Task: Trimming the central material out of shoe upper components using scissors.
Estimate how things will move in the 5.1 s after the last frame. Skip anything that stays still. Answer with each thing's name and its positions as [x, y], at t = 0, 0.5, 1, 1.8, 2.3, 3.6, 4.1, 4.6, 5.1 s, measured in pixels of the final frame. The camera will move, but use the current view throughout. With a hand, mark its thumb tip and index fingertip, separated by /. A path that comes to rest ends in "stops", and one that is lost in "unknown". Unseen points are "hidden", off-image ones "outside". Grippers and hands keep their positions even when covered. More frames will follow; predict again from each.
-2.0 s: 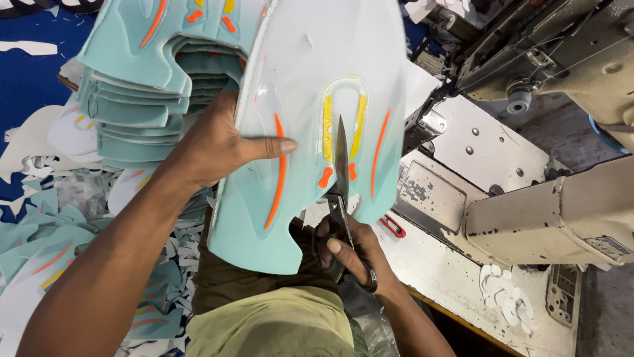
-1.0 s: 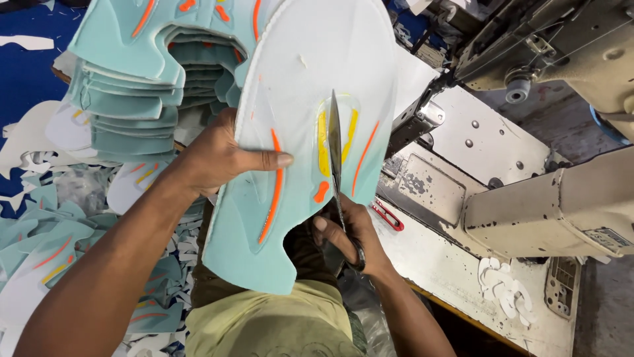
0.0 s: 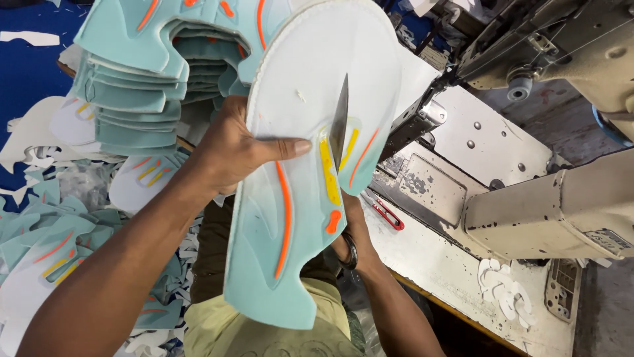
large black-handled scissors: [337, 164] [335, 149] [323, 144] [325, 140] [338, 151] [318, 140] [323, 144] stops
teal and white shoe upper: [315, 159] [318, 166] [311, 165] [327, 165] [333, 169] [332, 136] [319, 131] [309, 130] [298, 128]
left hand: [307, 151]/[310, 126] [297, 151]/[296, 114] [264, 147]/[261, 115] [260, 169]/[253, 137] [268, 155]/[263, 132] [269, 160]/[266, 130] [279, 157]/[275, 125] [279, 150]/[267, 123] [276, 148]/[260, 123]
right hand: [316, 214]/[316, 187] [338, 190]/[321, 191] [317, 198]/[310, 193] [302, 209]/[301, 206] [315, 218]/[318, 200] [306, 223]/[308, 204] [318, 231]/[318, 214] [321, 231]/[320, 215] [327, 234]/[326, 216]

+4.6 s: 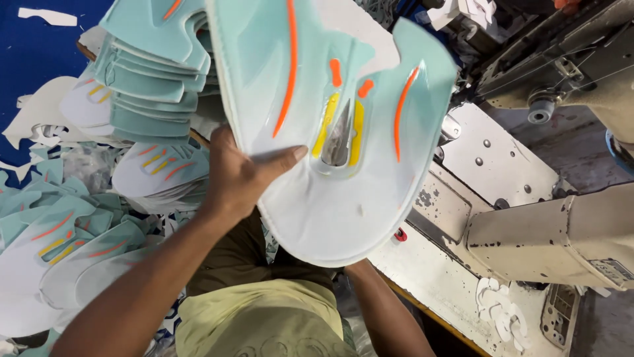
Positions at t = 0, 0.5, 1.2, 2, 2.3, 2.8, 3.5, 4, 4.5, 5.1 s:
large black-handled scissors: [337, 149] [336, 146] [332, 154] [329, 158] [331, 162] [333, 166] [333, 166] [326, 160] [327, 201] [325, 207]
teal and white shoe upper: [332, 134] [321, 130] [307, 140] [313, 155] [315, 160] [313, 173] [310, 187] [297, 186] [87, 244] [81, 256]
teal and white shoe upper: [168, 22] [168, 22] [168, 22] [168, 22] [168, 22] [168, 22] [168, 22] [168, 22] [168, 22] [252, 11]
left hand: [300, 151]/[290, 123] [297, 149]/[284, 122] [285, 144]/[265, 108] [293, 167]/[275, 128] [290, 173]/[275, 129] [285, 176]/[275, 122] [272, 183]/[272, 112] [259, 181]/[261, 117] [105, 200]/[102, 147] [225, 18]/outside
right hand: [322, 235]/[322, 218] [327, 237]/[328, 220] [333, 240]/[334, 221] [338, 236]/[340, 217] [340, 237]/[342, 217] [342, 237]/[344, 217] [339, 227]/[341, 205] [341, 229]/[343, 205] [317, 229]/[319, 221] [309, 232]/[314, 225]

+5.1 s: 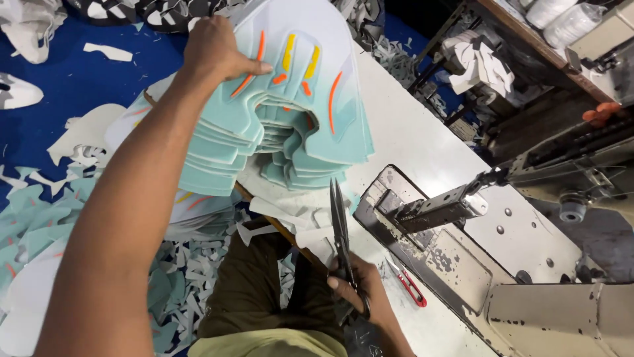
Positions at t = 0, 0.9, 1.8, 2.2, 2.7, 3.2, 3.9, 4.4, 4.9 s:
large black-handled scissors: [343, 254] [341, 242] [347, 201] [347, 203] [348, 226] [355, 239] [346, 245] [350, 250] [351, 240]
teal and white shoe upper: [123, 296] [121, 338] stops
teal and white shoe upper: [292, 69] [281, 140] [304, 155] [304, 158] [318, 168] [346, 181] [344, 188] [347, 199] [342, 207]
left hand: [265, 71]/[219, 28] [256, 195]/[256, 161] [293, 212]/[294, 198] [290, 214]/[291, 193] [287, 213]/[292, 195] [296, 207]/[304, 166] [304, 196]/[304, 171] [310, 205]/[316, 177] [305, 211]/[314, 185]
right hand: [327, 279]/[331, 271] [318, 278]/[319, 238] [329, 263]/[325, 246] [332, 260]/[329, 243] [326, 260]/[333, 246] [344, 286]/[335, 263] [330, 288]/[325, 273] [331, 285]/[329, 275] [327, 270]/[325, 260]

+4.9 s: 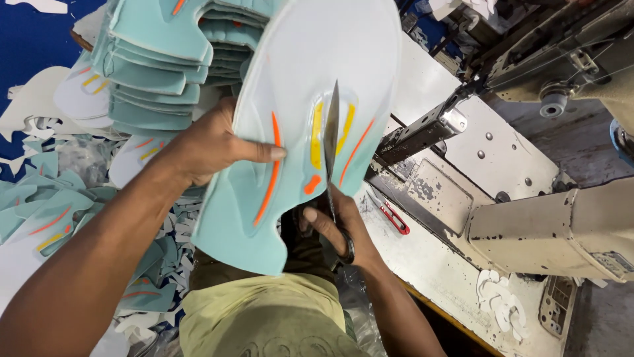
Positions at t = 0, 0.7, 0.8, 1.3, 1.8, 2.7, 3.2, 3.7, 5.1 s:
large black-handled scissors: [330, 178] [330, 175] [333, 162] [322, 150] [318, 129] [311, 128] [324, 129] [300, 155] [319, 130]
teal and white shoe upper: [309, 134] [305, 151] [305, 156] [304, 159] [310, 152] [330, 136] [334, 134] [325, 148] [299, 117]
left hand: [278, 151]/[285, 124] [292, 152]/[294, 131] [294, 153]/[297, 131] [288, 147]/[286, 113] [257, 135]/[253, 104] [243, 154]/[237, 126] [258, 164]/[254, 142] [244, 153]/[236, 119] [266, 144]/[253, 116]
right hand: [307, 210]/[305, 202] [309, 223]/[306, 199] [307, 224]/[305, 198] [302, 211]/[302, 191] [290, 198]/[290, 183] [305, 206]/[299, 198] [298, 214]/[297, 197] [309, 231]/[311, 213] [329, 196]/[327, 178]

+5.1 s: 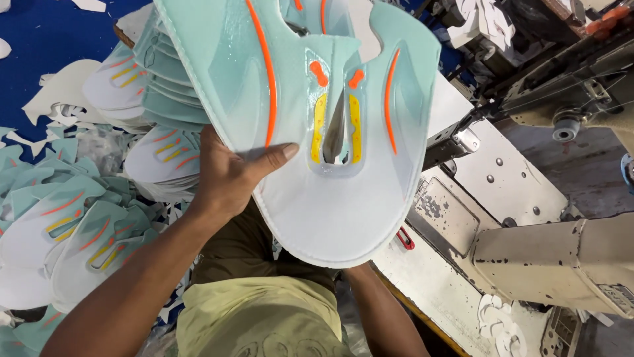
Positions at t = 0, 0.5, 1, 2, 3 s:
large black-handled scissors: [333, 144] [331, 145] [331, 145] [339, 155] [305, 193]
teal and white shoe upper: [322, 129] [315, 134] [313, 144] [302, 180] [40, 240]
left hand: [291, 151]/[282, 124] [294, 155]/[287, 128] [296, 168]/[285, 132] [258, 178]/[269, 126] unknown
right hand: [338, 209]/[337, 191] [341, 198]/[334, 179] [354, 194]/[339, 177] [329, 206]/[322, 192] [298, 226]/[303, 220]

